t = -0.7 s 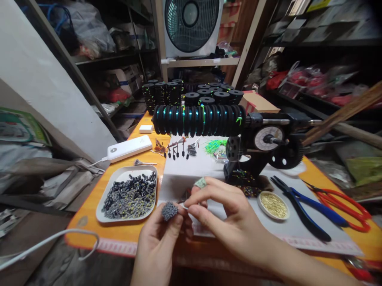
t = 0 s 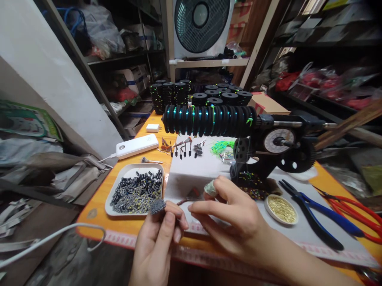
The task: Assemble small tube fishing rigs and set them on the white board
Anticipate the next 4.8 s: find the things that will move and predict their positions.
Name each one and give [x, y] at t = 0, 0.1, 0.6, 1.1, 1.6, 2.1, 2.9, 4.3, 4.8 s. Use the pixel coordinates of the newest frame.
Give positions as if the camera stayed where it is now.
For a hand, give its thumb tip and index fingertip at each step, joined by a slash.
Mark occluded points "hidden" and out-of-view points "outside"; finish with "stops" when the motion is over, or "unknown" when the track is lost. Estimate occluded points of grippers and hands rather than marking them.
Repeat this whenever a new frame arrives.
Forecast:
bunch of gray rubber stoppers: [157, 207] [156, 209] [157, 211] [161, 199] [164, 190] [161, 201] [165, 218] [126, 242] [146, 218]
bunch of orange stoppers on wire loops: [192, 195] [192, 195] [192, 195] [192, 195] [192, 195] [185, 192] [181, 207] [140, 227] [162, 204]
right hand: [203, 209]/[191, 214] [203, 209]/[191, 214] [203, 212]/[190, 218] [198, 218]/[190, 225] [215, 196]/[218, 205] [207, 202]/[204, 206] [198, 212]/[193, 215] [196, 218]/[192, 226] [205, 205]/[200, 209]

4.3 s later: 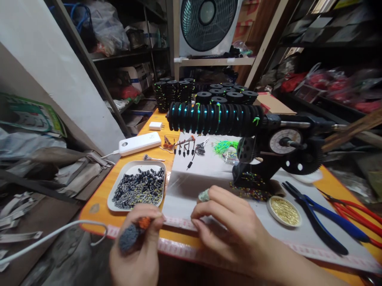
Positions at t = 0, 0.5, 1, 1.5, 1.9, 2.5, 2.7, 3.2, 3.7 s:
bunch of gray rubber stoppers: [129, 238] [148, 215] [159, 208] [178, 220] [185, 220] [152, 231] [156, 220] [159, 214] [170, 218]
bunch of orange stoppers on wire loops: [143, 223] [164, 202] [182, 203] stops
left hand: [161, 213]/[163, 225] [164, 203]/[165, 207] [167, 209]/[168, 194] [192, 221]/[193, 225] [196, 219]/[197, 221] [166, 221]/[169, 238] [173, 220]/[171, 236] [174, 221]/[176, 237] [186, 222]/[184, 233]
right hand: [199, 216]/[195, 224] [208, 203]/[203, 208] [210, 214]/[203, 223] [201, 218]/[193, 222] [199, 220]/[197, 224] [196, 217]/[189, 223] [197, 216]/[190, 223] [200, 212]/[191, 219] [199, 221]/[189, 223]

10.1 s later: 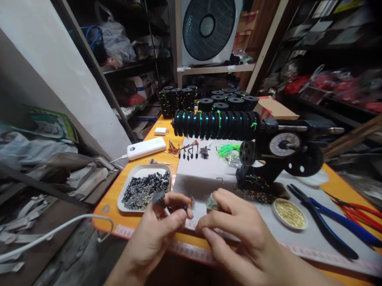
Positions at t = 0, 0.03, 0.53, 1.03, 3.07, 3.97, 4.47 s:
bunch of gray rubber stoppers: [158, 199] [159, 201] [161, 212] [163, 212] [152, 221] [175, 214] [159, 223]
small black tube: [186, 209] [186, 212] [189, 222] [193, 222] [185, 227] hidden hidden
left hand: [188, 211]/[185, 208] [188, 213]/[185, 207] [189, 219]/[187, 220] [193, 221]/[191, 223] [181, 213]/[170, 204] [188, 214]/[186, 219] [167, 217]/[170, 228]
right hand: [211, 226]/[202, 241] [211, 227]/[204, 242] [212, 233]/[230, 249] [211, 230]/[225, 249] [195, 233]/[193, 239] [197, 213]/[194, 220] [192, 220]/[186, 225]

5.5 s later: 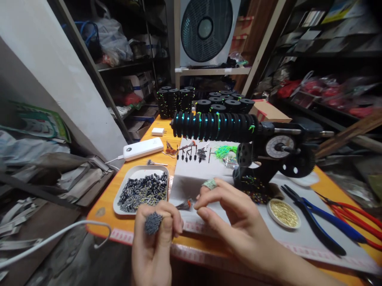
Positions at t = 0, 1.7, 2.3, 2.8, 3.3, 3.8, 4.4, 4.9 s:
bunch of gray rubber stoppers: [153, 223] [155, 245] [175, 210] [161, 242] [183, 260] [155, 244] [160, 243] [149, 259]
bunch of orange stoppers on wire loops: [185, 205] [185, 205] [187, 204] [181, 225] [192, 231] [169, 231] [173, 229] [161, 237]
left hand: [169, 213]/[171, 226] [169, 216]/[180, 225] [179, 207]/[184, 207] [191, 229]/[186, 236] [192, 232]/[199, 233] [184, 232]/[182, 247] [188, 230]/[186, 242] [169, 227]/[170, 247]
right hand: [200, 207]/[197, 212] [202, 238]/[200, 237] [217, 208]/[210, 217] [203, 235]/[195, 238] [206, 231]/[201, 233] [204, 226]/[198, 231] [201, 233]/[194, 235] [208, 230]/[205, 238]

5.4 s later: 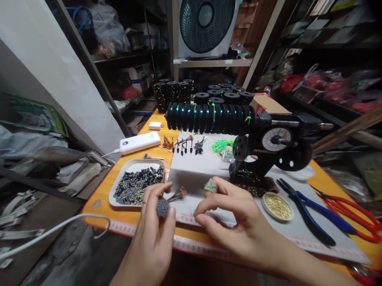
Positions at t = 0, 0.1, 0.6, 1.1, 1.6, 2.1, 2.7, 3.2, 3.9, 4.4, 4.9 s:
bunch of gray rubber stoppers: [162, 208] [165, 209] [184, 212] [157, 211] [156, 224] [165, 225] [89, 201] [147, 185] [170, 206] [171, 206] [163, 235]
left hand: [172, 203]/[174, 188] [172, 206]/[177, 193] [197, 211]/[201, 224] [170, 205]/[171, 221] [166, 215]/[170, 224] [172, 218]/[176, 228] [114, 190]/[108, 199] [148, 187]/[144, 195] [190, 208]/[189, 216] [192, 209]/[191, 213] [188, 221]/[191, 223]
right hand: [202, 213]/[201, 222] [199, 211]/[195, 219] [196, 207]/[191, 213] [198, 212]/[192, 219] [198, 217]/[190, 225] [196, 217]/[188, 219] [201, 215]/[193, 223] [201, 216]/[194, 226] [203, 223]/[206, 233] [204, 222]/[206, 231] [199, 217]/[191, 220]

